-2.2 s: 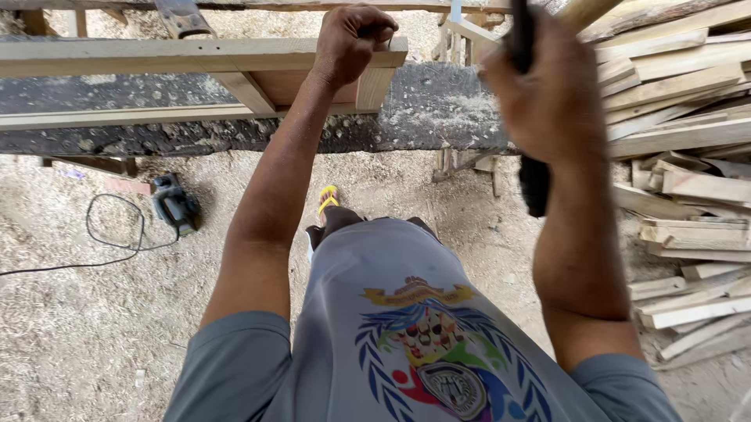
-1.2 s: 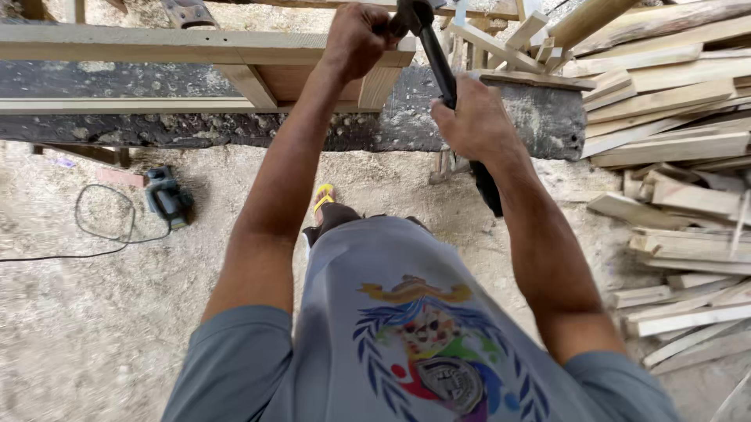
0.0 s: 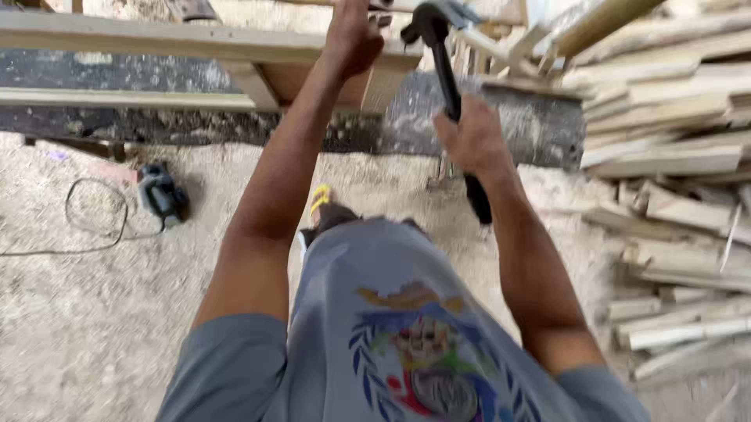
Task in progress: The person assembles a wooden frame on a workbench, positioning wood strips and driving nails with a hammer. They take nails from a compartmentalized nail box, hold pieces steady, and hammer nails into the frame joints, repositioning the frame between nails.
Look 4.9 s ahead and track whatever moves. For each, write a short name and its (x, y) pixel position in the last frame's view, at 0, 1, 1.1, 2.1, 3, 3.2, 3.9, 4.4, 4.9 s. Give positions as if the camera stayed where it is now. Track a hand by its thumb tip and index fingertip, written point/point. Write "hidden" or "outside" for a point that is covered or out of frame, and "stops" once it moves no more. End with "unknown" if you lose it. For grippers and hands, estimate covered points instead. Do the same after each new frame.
black claw hammer: (451, 94) (447, 122) (447, 121) (451, 117) (457, 117) (457, 116) (454, 115) (455, 128) (453, 99)
right hand: (438, 108)/(448, 103) (446, 123)/(453, 124) (450, 117)/(453, 116) (451, 111)/(455, 113) (454, 111)/(462, 116) (457, 107)/(458, 109) (459, 110)/(455, 110) (457, 137)/(461, 131) (441, 104)/(448, 101)

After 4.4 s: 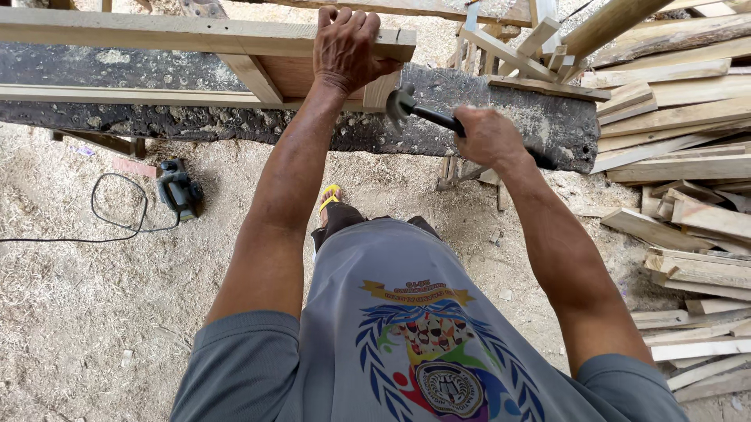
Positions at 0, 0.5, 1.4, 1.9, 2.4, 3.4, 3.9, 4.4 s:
black claw hammer: (455, 125) (445, 94) (500, 59) (502, 60) (452, 85) (439, 97) (461, 53) (480, 47)
wooden frame with plywood panel: (211, 64) (214, 64) (206, 64) (210, 67) (206, 68) (205, 73) (227, 87) (227, 87)
long metal nail (used as punch): hidden hidden hidden hidden hidden hidden (431, 89) (427, 20)
left hand: (407, 63)/(369, 34) (404, 62)/(366, 42) (414, 60)/(377, 33) (398, 66)/(372, 35) (401, 62)/(373, 34) (391, 74)/(367, 27) (419, 54)/(417, 45) (430, 51)/(435, 48)
right hand: (457, 134)/(461, 129) (433, 99)/(442, 97) (477, 66)/(485, 66) (474, 62)/(488, 69) (441, 95)/(460, 92) (442, 85)/(451, 90) (431, 41)/(443, 53) (467, 21)/(466, 39)

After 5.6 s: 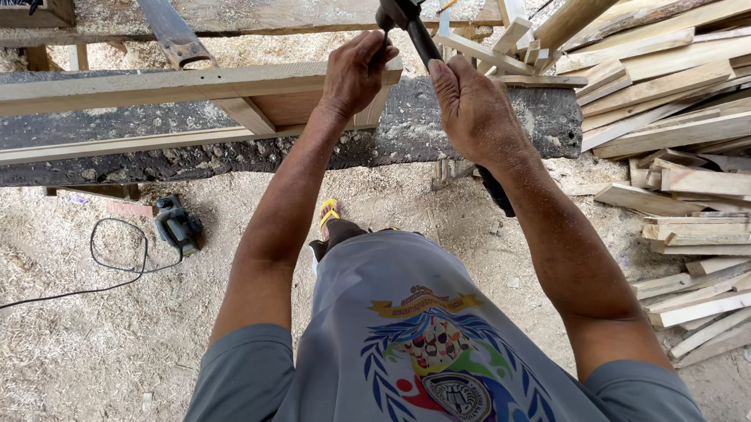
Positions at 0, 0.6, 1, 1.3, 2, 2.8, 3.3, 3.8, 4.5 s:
black claw hammer: (444, 80) (468, 68) (553, 91) (466, 75) (446, 80) (452, 79) (455, 79) (457, 80) (439, 106)
left hand: (395, 48)/(382, 57) (400, 52)/(384, 61) (400, 53)/(386, 62) (395, 57)/(390, 60) (391, 54)/(385, 58) (402, 48)/(402, 51) (402, 52)/(392, 58) (403, 49)/(395, 56) (390, 37)/(394, 45)
right hand: (438, 68)/(441, 93) (466, 54)/(467, 89) (551, 34)/(517, 60) (473, 68)/(466, 103) (451, 72)/(450, 100) (460, 62)/(463, 95) (485, 55)/(483, 91) (467, 56)/(467, 94) (442, 101)/(442, 125)

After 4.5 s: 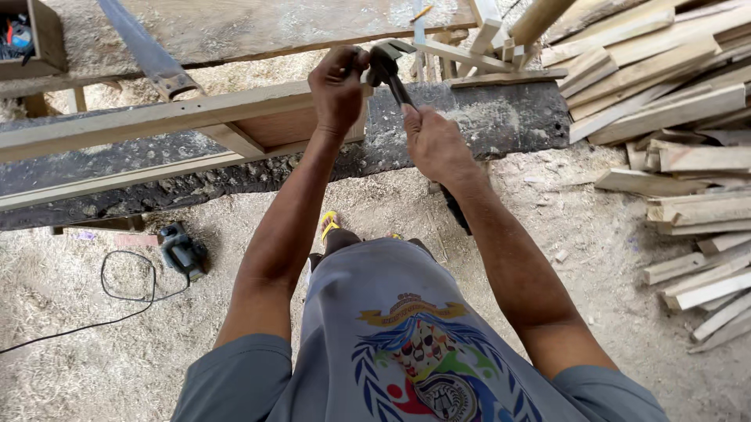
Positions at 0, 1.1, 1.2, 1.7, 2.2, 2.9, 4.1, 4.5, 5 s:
black claw hammer: (410, 114) (415, 113) (416, 111) (482, 59) (478, 71) (570, 109) (400, 87) (393, 91) (394, 96)
wooden frame with plywood panel: (190, 138) (190, 138) (190, 138) (190, 138) (190, 138) (190, 138) (190, 138) (171, 143) (187, 140)
long metal nail (used as punch): (354, 62) (340, 56) (343, 51) (354, 52) (358, 52) (357, 60) (351, 67) hidden hidden
left hand: (356, 54)/(361, 61) (349, 60)/(349, 60) (352, 63)/(351, 63) (360, 63)/(359, 64) (364, 62)/(362, 64) (362, 67)/(362, 69) (359, 57)/(357, 69) (364, 62)/(363, 67) (381, 53)/(375, 55)
right hand: (410, 109)/(416, 131) (414, 107)/(422, 128) (416, 105)/(424, 126) (491, 12)/(480, 63) (488, 31)/(476, 75) (621, 15)/(527, 48) (376, 77)/(398, 85) (376, 80)/(384, 97) (379, 87)/(387, 101)

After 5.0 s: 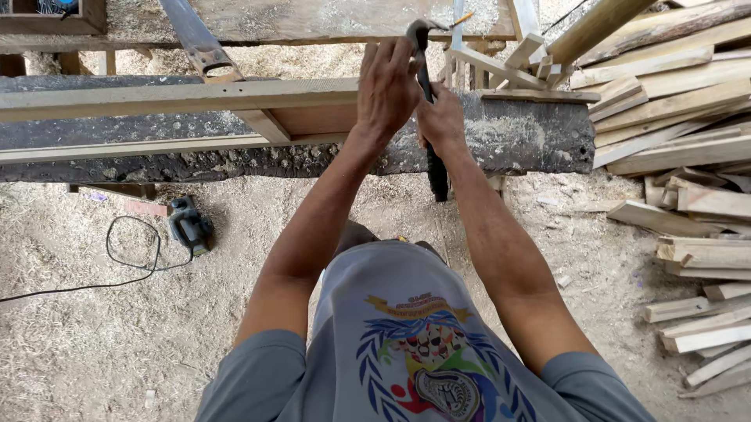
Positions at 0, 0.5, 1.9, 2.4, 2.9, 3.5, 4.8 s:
black claw hammer: (428, 98) (436, 121) (443, 134) stops
wooden frame with plywood panel: (215, 118) (200, 110) (239, 172) (260, 256) (286, 305) (267, 315) (113, 291)
left hand: (420, 52)/(413, 53) (407, 81)/(395, 84) (337, 216)/(340, 238) (341, 306)/(341, 295) (349, 362)/(338, 354) (354, 388)/(322, 412) outside
right hand: (412, 87)/(417, 102) (439, 132)/(443, 127) (364, 122)/(375, 93) (386, 195)/(386, 185) (400, 243)/(405, 236) (386, 293)/(394, 268) (89, 277)/(95, 270)

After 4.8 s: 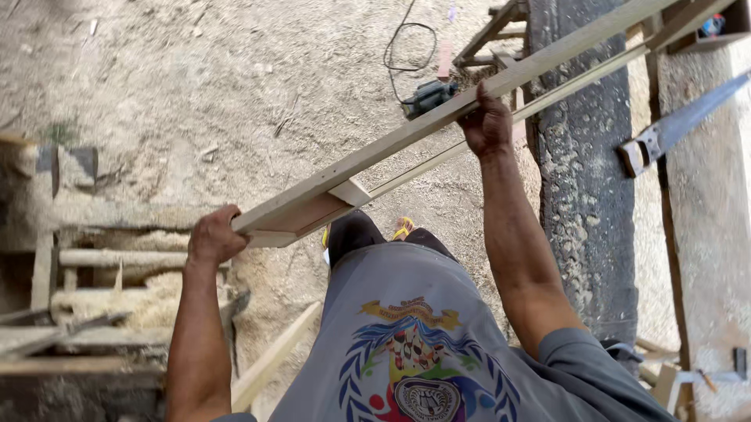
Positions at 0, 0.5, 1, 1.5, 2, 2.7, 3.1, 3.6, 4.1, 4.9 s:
wooden frame with plywood panel: (487, 115) (507, 121) (677, 222) (631, 284) (679, 294) (649, 286) (656, 263) (610, 197) (561, 252) (570, 399)
left hand: (249, 235)/(239, 221) (273, 155)/(269, 141) (383, 213)/(383, 201) (430, 275)/(434, 262) (461, 286)/(463, 270) (460, 276)/(464, 261) (447, 262)/(448, 248) (388, 197)/(392, 189) (333, 144)/(336, 144) (534, 101)/(546, 86)
right hand: (483, 82)/(476, 79) (525, 87)/(548, 77) (614, 173)/(718, 164) (642, 272)/(676, 285) (644, 286)/outside (637, 267)/outside (645, 239)/outside (569, 154)/(676, 149) (496, 217)/(526, 216) outside

